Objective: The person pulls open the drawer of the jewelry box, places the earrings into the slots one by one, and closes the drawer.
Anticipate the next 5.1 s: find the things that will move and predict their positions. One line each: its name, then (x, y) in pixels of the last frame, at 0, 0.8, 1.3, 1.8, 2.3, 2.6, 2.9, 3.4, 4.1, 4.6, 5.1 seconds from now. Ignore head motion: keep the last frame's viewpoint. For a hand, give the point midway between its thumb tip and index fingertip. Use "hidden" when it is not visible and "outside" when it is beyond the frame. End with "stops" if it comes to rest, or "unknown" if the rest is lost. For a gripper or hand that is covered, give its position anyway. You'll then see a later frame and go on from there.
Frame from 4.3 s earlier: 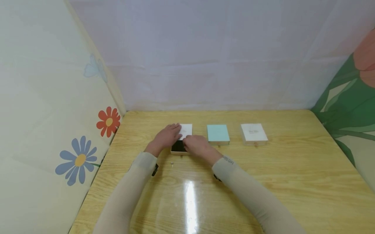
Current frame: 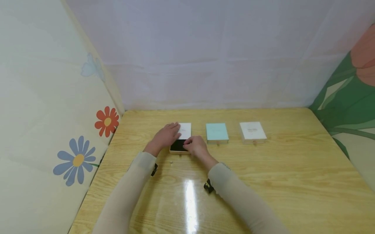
small silver stud earring: (171, 162) (171, 162) (171, 162) (171, 162) (171, 162) hidden hidden hidden (171, 159) (172, 156) (175, 152)
right hand: (186, 147) (186, 147) (186, 146) (177, 161) (173, 166) (172, 167) (172, 167) (173, 168) (172, 163) (173, 159) (176, 154)

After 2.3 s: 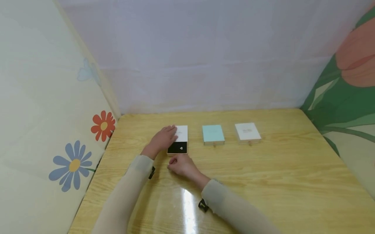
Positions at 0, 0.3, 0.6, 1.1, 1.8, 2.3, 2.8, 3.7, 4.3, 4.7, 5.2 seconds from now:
small silver stud earring: (168, 166) hidden hidden hidden (168, 161) (170, 158) (173, 154) hidden hidden hidden hidden
right hand: (171, 168) (170, 169) (170, 169) (171, 170) (170, 165) (171, 161) (174, 156) (176, 149) stops

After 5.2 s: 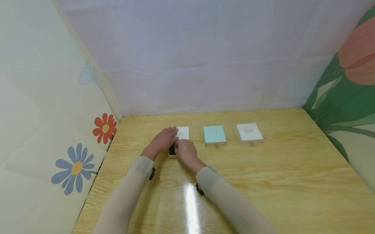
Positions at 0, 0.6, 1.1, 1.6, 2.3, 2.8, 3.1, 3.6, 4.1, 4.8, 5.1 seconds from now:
right hand: (178, 149) (178, 151) (178, 151) (179, 151) (179, 151) (179, 150) (180, 148) (180, 148) (182, 156) (183, 162) (181, 162)

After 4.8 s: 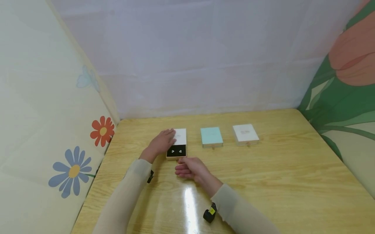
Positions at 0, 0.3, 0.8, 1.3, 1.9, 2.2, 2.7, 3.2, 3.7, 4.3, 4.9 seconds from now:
right hand: (180, 163) (178, 163) (176, 162) (175, 161) (175, 161) (176, 160) (175, 158) (176, 156) (176, 155) stops

